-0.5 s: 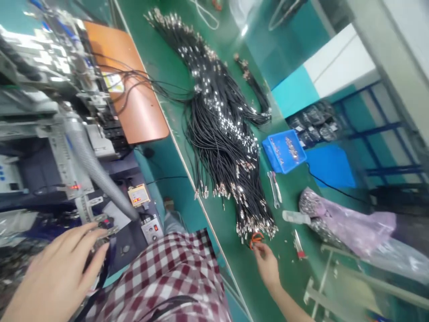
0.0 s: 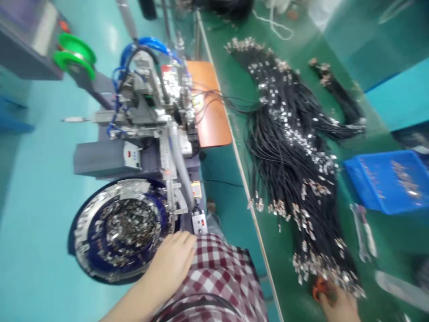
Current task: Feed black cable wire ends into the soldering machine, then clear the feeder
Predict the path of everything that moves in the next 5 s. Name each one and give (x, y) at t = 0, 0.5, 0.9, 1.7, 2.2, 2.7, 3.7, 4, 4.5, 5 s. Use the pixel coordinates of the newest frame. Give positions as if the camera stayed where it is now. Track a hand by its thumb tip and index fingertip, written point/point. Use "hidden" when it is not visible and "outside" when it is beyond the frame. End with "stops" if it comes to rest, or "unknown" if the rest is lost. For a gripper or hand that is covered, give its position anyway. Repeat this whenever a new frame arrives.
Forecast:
orange-handled scissors: (323, 290) (268, 249) (189, 212) (174, 184) (174, 183) (174, 181) (175, 175) (172, 179) stops
left hand: (192, 246)/(196, 248) (186, 263)/(191, 247) (184, 243)/(181, 228) (184, 223)/(180, 207) (180, 207)/(176, 191) (180, 204)/(177, 189) stops
right hand: (322, 285)/(323, 281) (264, 255)/(263, 243) (194, 213)/(188, 209) (178, 186)/(170, 180) (177, 186)/(169, 182) (178, 184)/(169, 179) (178, 177)/(170, 172) (174, 181)/(166, 177) stops

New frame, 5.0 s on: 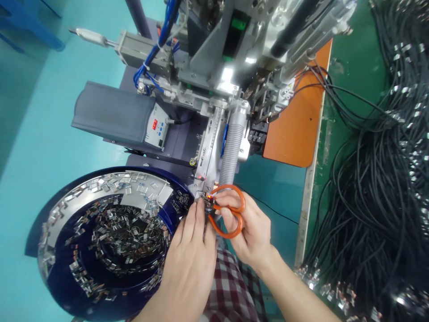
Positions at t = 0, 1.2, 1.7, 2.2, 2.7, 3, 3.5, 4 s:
left hand: (210, 237)/(212, 209) (208, 236)/(214, 209) (207, 236)/(214, 209) (208, 236)/(214, 209) (208, 228)/(206, 209) (207, 228)/(206, 211) (206, 227)/(206, 216) (207, 226)/(207, 218)

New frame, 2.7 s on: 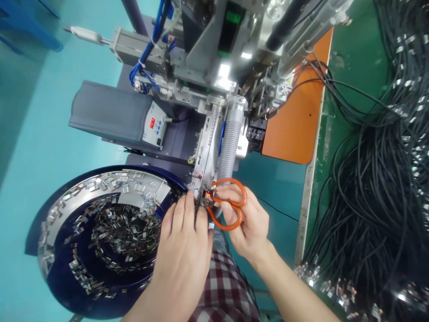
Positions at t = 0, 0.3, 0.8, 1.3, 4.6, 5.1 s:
left hand: (206, 226)/(204, 207) (205, 227)/(204, 210) (204, 225)/(204, 214) (205, 224)/(205, 216) unknown
right hand: (226, 206)/(219, 196) (225, 209)/(217, 198) (223, 207)/(214, 198) (223, 207)/(215, 198) (229, 226)/(197, 220) (228, 228)/(197, 223)

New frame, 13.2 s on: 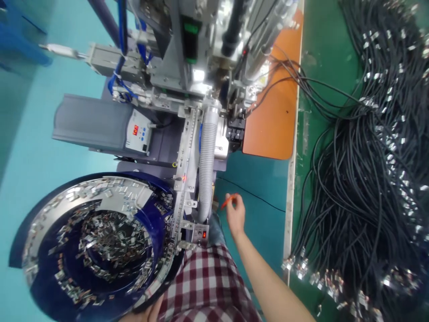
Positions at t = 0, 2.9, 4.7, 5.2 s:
orange-handled scissors: (227, 203) (201, 220) (201, 228) (202, 227)
right hand: (229, 196)/(228, 197) (202, 221)/(196, 213) (204, 230)/(197, 222) (206, 231)/(200, 221)

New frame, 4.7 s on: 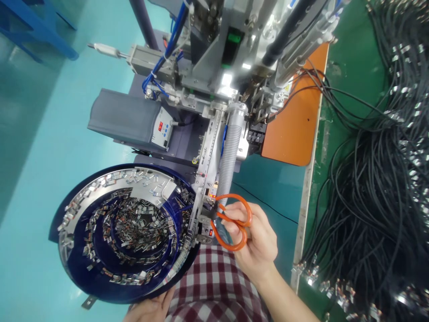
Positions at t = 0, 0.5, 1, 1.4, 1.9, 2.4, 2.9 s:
orange-handled scissors: (229, 220) (231, 219) (233, 224) (238, 239) (222, 267) (220, 271) (208, 293)
right hand: (231, 222)/(227, 213) (233, 223)/(231, 212) (236, 227)/(232, 218) (242, 242)/(236, 234) (227, 269)/(221, 262) (224, 275)/(218, 266) (212, 297)/(204, 291)

